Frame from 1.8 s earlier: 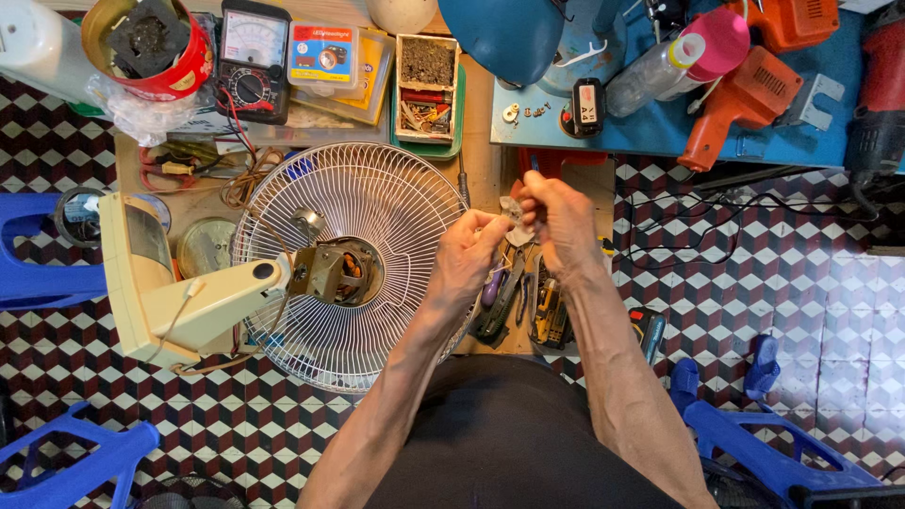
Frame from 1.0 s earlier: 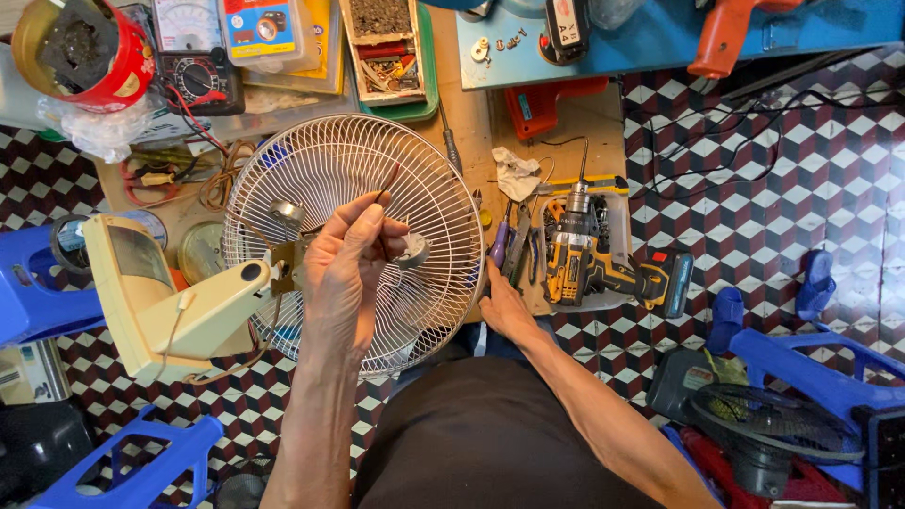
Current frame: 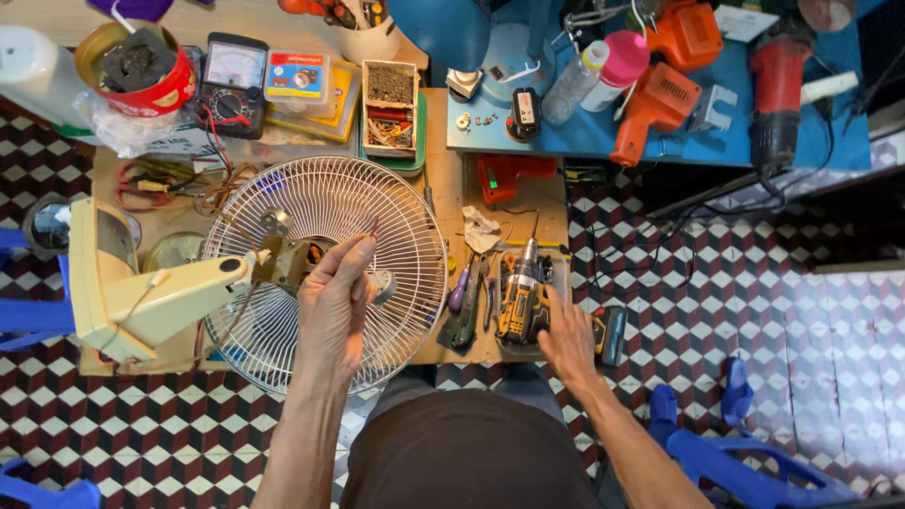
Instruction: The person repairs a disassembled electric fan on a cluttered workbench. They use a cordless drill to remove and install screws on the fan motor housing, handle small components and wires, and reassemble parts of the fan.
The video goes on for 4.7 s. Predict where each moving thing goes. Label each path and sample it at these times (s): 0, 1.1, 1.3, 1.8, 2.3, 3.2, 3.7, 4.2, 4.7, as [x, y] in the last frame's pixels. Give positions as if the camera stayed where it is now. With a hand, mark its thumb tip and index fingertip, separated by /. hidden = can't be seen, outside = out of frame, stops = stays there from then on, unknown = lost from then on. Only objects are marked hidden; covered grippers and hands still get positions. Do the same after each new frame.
small round silver motor with wires: [379, 286] [459, 369] [479, 369] [464, 387] [433, 370] [384, 407] [357, 427] [267, 464] [112, 427]
yellow and black cordless drill: [526, 300] [546, 191] [528, 194] [522, 200] [554, 232] [542, 253] [532, 277] [519, 288] [519, 288]
left hand: [365, 249]/[367, 242] [392, 394]/[389, 386] [398, 391]/[395, 384] [396, 397]/[393, 393] [390, 365]/[391, 358] [318, 368]/[331, 361] [321, 407]/[331, 404] [197, 448]/[206, 446] [46, 408]/[65, 402]
right hand: [546, 334]/[554, 286] [537, 197]/[526, 222] [516, 199]/[508, 220] [511, 210]/[512, 223] [547, 242]/[534, 249] [509, 257]/[514, 260] [498, 283]/[498, 292] [443, 315]/[440, 303] [302, 294]/[332, 222]

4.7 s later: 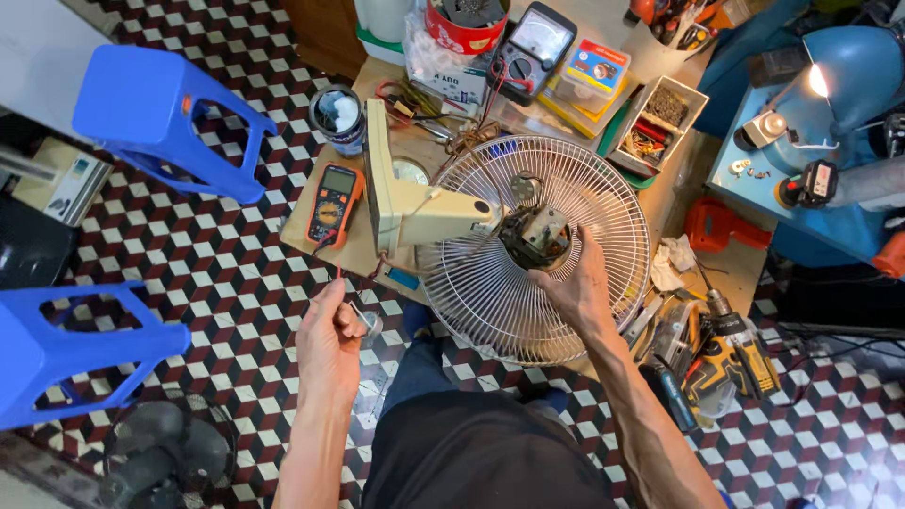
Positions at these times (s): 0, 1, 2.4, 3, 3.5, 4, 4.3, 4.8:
small round silver motor with wires: [369, 324] [518, 300] [520, 269] [513, 265] [504, 271] [521, 291] [528, 293] [551, 263]
left hand: [336, 286]/[341, 286] [391, 234]/[418, 215] [518, 296]/[511, 253] [506, 285]/[505, 260] [503, 296]/[491, 261] [503, 320]/[485, 270] [509, 305]/[511, 278] [551, 280]/[545, 252]
right hand: [530, 277]/[585, 225] [563, 275]/[511, 261] [552, 292]/[547, 267] [551, 293]/[547, 266] [523, 296]/[515, 276] [525, 300]/[516, 278] [535, 300]/[532, 276] [536, 291]/[567, 246]

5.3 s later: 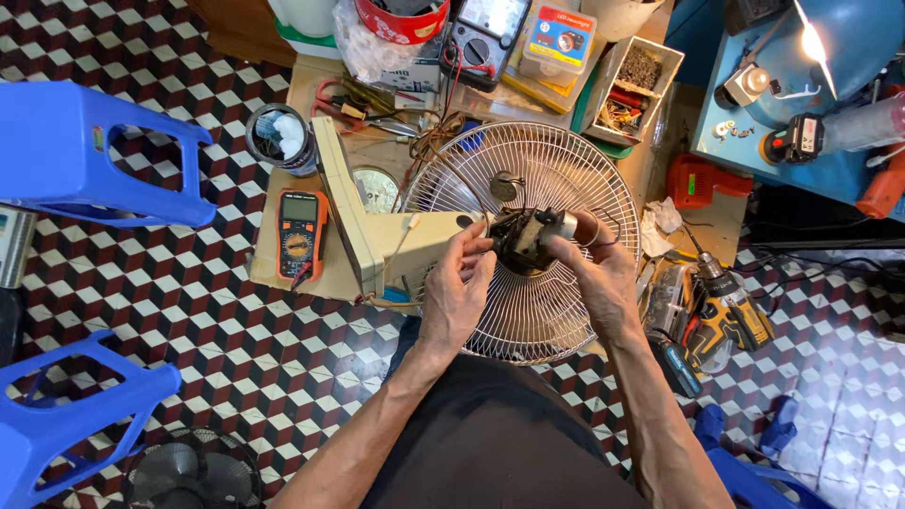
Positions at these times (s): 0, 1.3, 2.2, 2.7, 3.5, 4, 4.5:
small round silver motor with wires: [560, 229] [539, 230] [536, 235] [531, 242] [535, 239] [532, 241] [519, 229]
left hand: [492, 254]/[482, 224] [514, 252]/[509, 230] [512, 230]/[516, 228] [509, 234]/[515, 226] [518, 230]/[518, 224] [498, 252]/[501, 229] [513, 257]/[493, 215]
right hand: [556, 247]/[568, 218] [552, 230]/[544, 229] [537, 257]/[543, 224] [530, 266]/[539, 230] [543, 248]/[544, 231] [539, 254]/[540, 236] [520, 247]/[526, 219]

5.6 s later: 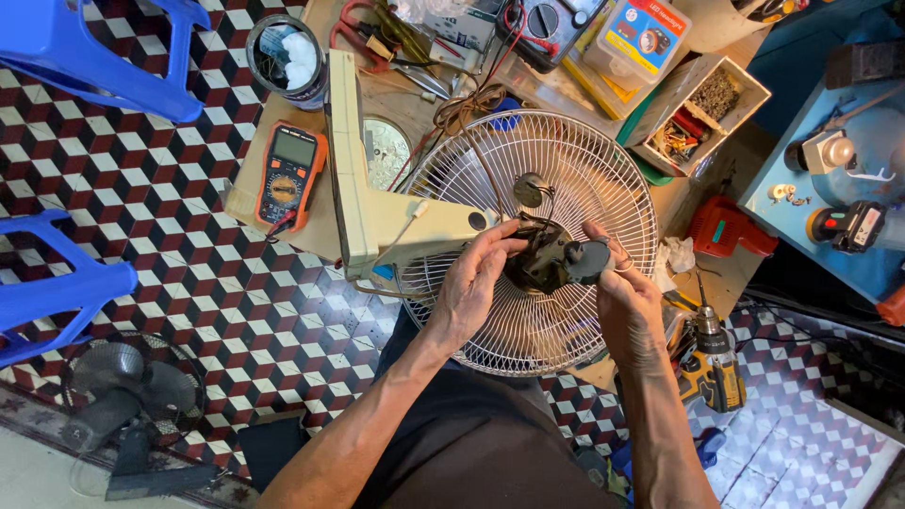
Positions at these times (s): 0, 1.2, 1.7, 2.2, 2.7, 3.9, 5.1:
small round silver motor with wires: [588, 260] [527, 265] [508, 258] [506, 251] [506, 250] [531, 256] [537, 266]
left hand: [502, 249]/[514, 225] [521, 282]/[505, 251] [502, 271]/[484, 236] [500, 261]/[488, 230] [498, 259]/[489, 233] [528, 268]/[524, 239] [535, 282]/[528, 247]
right hand: [603, 275]/[589, 234] [524, 296]/[546, 256] [510, 288]/[528, 253] [507, 281]/[530, 249] [507, 278]/[525, 249] [527, 284]/[539, 254] [559, 285]/[547, 253]

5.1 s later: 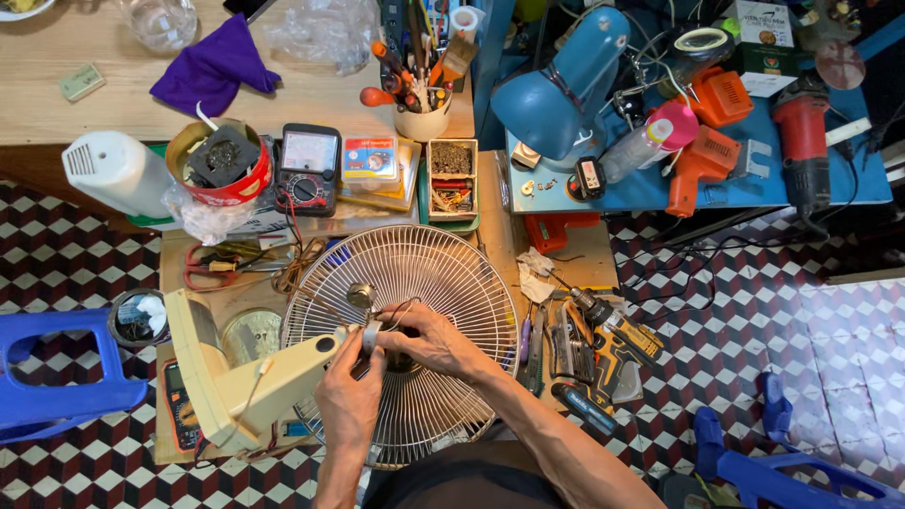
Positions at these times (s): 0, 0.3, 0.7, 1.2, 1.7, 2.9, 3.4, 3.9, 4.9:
right hand: [382, 340]/[381, 322] [482, 282]/[474, 272] [560, 186]/[559, 178] [552, 176]/[548, 169] [547, 173]/[547, 176] [559, 286]/[560, 279] [524, 261]/[525, 257] [526, 260]/[529, 259] [530, 264]/[533, 264]

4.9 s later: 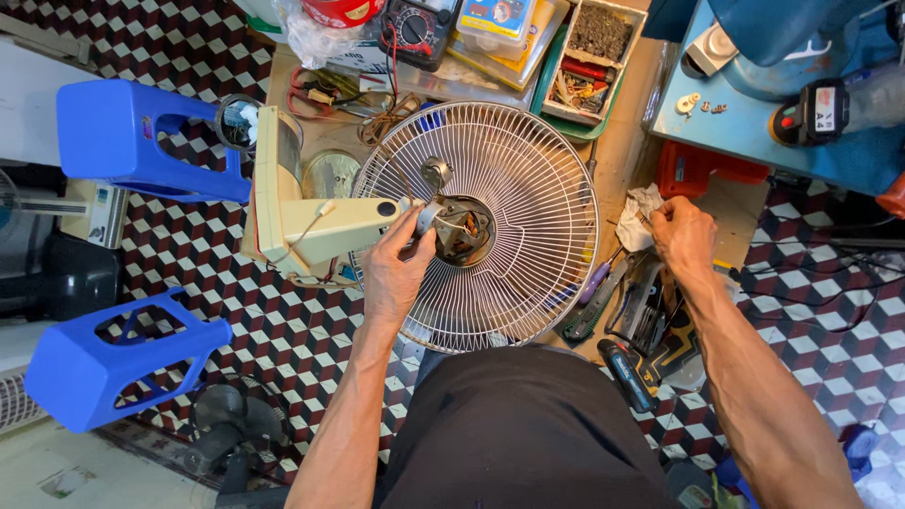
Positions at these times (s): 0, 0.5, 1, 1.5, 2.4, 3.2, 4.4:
yellow and black cordless drill: [689, 328] [689, 328] [689, 328] [689, 328] [720, 332] [581, 319] [559, 306]
right hand: [654, 207]/[658, 207] [647, 213]/[651, 213] [651, 222]/[665, 212] [725, 361]/[725, 366] [700, 322]/[693, 306] [552, 319]/[560, 299] [537, 317]/[545, 291]

